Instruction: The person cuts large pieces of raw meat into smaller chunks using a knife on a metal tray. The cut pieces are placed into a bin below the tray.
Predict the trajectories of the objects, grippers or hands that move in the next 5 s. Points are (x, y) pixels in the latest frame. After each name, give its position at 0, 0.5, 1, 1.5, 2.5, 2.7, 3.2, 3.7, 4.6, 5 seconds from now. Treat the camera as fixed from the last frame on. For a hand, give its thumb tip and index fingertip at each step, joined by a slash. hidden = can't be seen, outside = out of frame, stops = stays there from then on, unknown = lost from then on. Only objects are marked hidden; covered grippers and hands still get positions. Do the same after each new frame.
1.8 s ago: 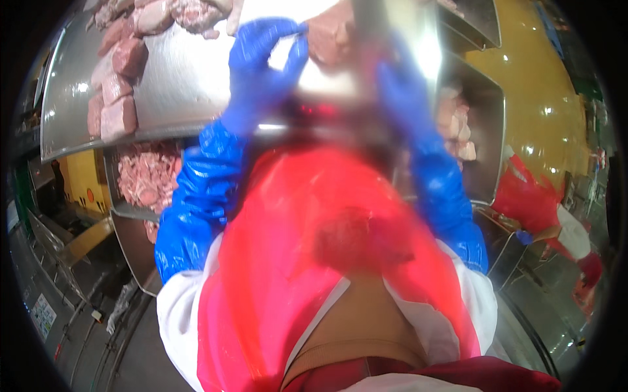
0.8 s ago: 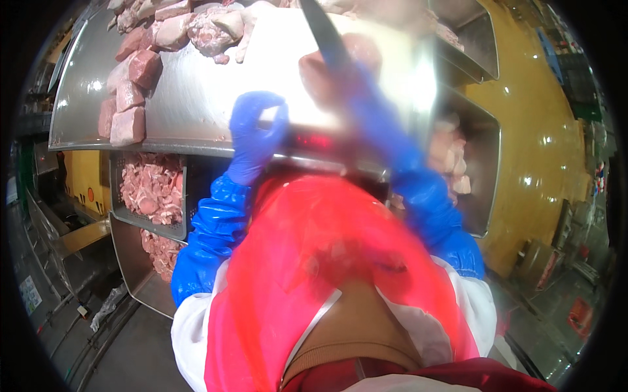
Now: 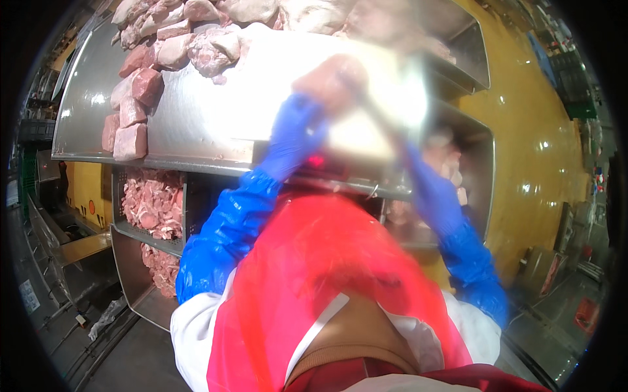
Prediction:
large butcher knife: (378, 116) (355, 148) (309, 76) (418, 145) (364, 60) (476, 133) (248, 84) (215, 138) (344, 51) (371, 53)
block of pork with fat cap: (130, 142) (130, 142) (130, 142) (130, 142) (130, 142) (135, 140) (163, 144) (188, 145) (278, 88) (318, 83)
left hand: (311, 116)/(310, 106) (273, 107)/(269, 100) (293, 118)/(292, 111) (288, 92)/(291, 67) (163, 141)/(145, 137) (147, 129)/(124, 128) (181, 130)/(157, 123) (179, 134)/(187, 130) (278, 124)/(290, 86) (276, 104)/(285, 99)
right hand: (411, 178)/(404, 143) (403, 195)/(383, 162) (326, 123)/(330, 88) (438, 204)/(424, 164) (385, 98)/(377, 66) (460, 157)/(477, 137) (254, 140)/(261, 126) (208, 141)/(211, 139) (342, 59)/(327, 56) (367, 92)/(367, 97)

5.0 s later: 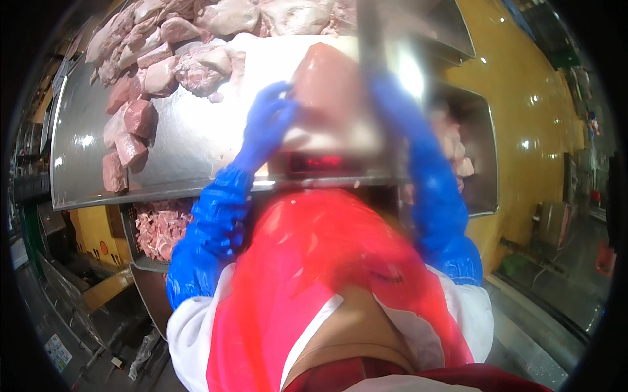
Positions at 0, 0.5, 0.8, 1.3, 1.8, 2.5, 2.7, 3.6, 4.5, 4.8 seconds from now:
large butcher knife: (370, 47) (312, 86) (349, 136) (292, 57) (290, 48) (384, 40) (388, 12) (280, 72) (268, 62) (326, 134)
small strip of meat trimming: hidden hidden hidden (295, 102) (290, 119) (124, 278) (127, 290) hidden hidden hidden
left hand: (286, 113)/(294, 106) (301, 122)/(297, 112) (294, 110)/(288, 100) (291, 112)/(292, 102) (293, 120)/(291, 106) (127, 277)/(128, 269) (127, 289)/(129, 286) (295, 131)/(291, 126) (285, 116)/(276, 116) (285, 124)/(277, 121)
right hand: (374, 86)/(373, 90) (354, 133)/(346, 97) (393, 178)/(382, 148) (328, 116)/(326, 77) (314, 120)/(312, 76) (382, 60)/(383, 34) (387, 32)/(389, 15) (318, 127)/(310, 94) (305, 108)/(296, 73) (379, 178)/(351, 145)

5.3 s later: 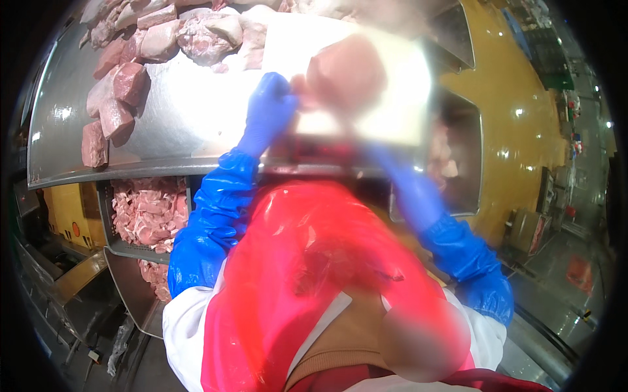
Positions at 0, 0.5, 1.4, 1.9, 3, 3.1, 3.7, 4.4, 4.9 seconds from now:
large butcher knife: (345, 122) (387, 36) (335, 36) (345, 75) (345, 37) (346, 36) (352, 95) (408, 41) (405, 28)
block of pork with fat cap: (346, 75) (346, 75) (326, 59) (330, 60) (333, 63) (333, 63) (343, 62) (333, 57) (340, 68)
left hand: (288, 99)/(281, 95) (153, 213)/(146, 212) (281, 103)/(281, 94) (342, 44)/(341, 29) (314, 84)/(302, 68) (317, 83)/(304, 66) (315, 80)/(308, 83) (132, 196)/(130, 197) (321, 58)/(325, 45)
right hand: (402, 182)/(377, 145) (394, 74)/(395, 48) (353, 100)/(357, 65) (353, 116)/(349, 77) (366, 93)/(368, 61) (366, 90)/(369, 59) (373, 137)/(353, 92) (406, 58)/(407, 41) (379, 60)/(386, 49)

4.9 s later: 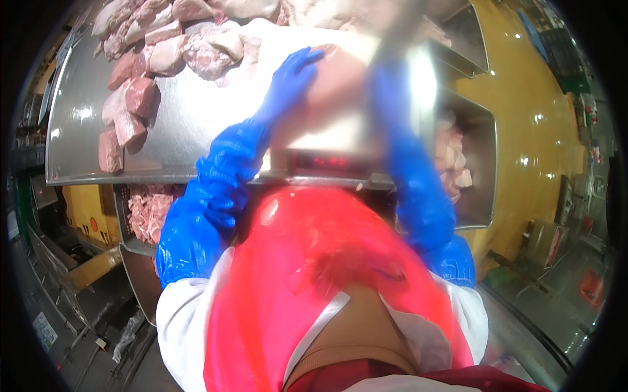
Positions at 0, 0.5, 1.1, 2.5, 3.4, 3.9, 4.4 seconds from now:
large butcher knife: (400, 34) (327, 103) (310, 35) (323, 121) (332, 131) (303, 64) (294, 71)
left hand: (313, 70)/(319, 57) (304, 102)/(302, 96) (304, 111)/(294, 107) (298, 88)/(288, 88) (295, 103)/(284, 104) (295, 115)/(285, 115) (288, 116)/(278, 116)
right hand: (373, 70)/(383, 57) (364, 159)/(359, 122) (336, 97)/(346, 60) (349, 193)/(343, 147) (363, 201)/(347, 155) (317, 114)/(322, 75) (321, 130)/(313, 88)

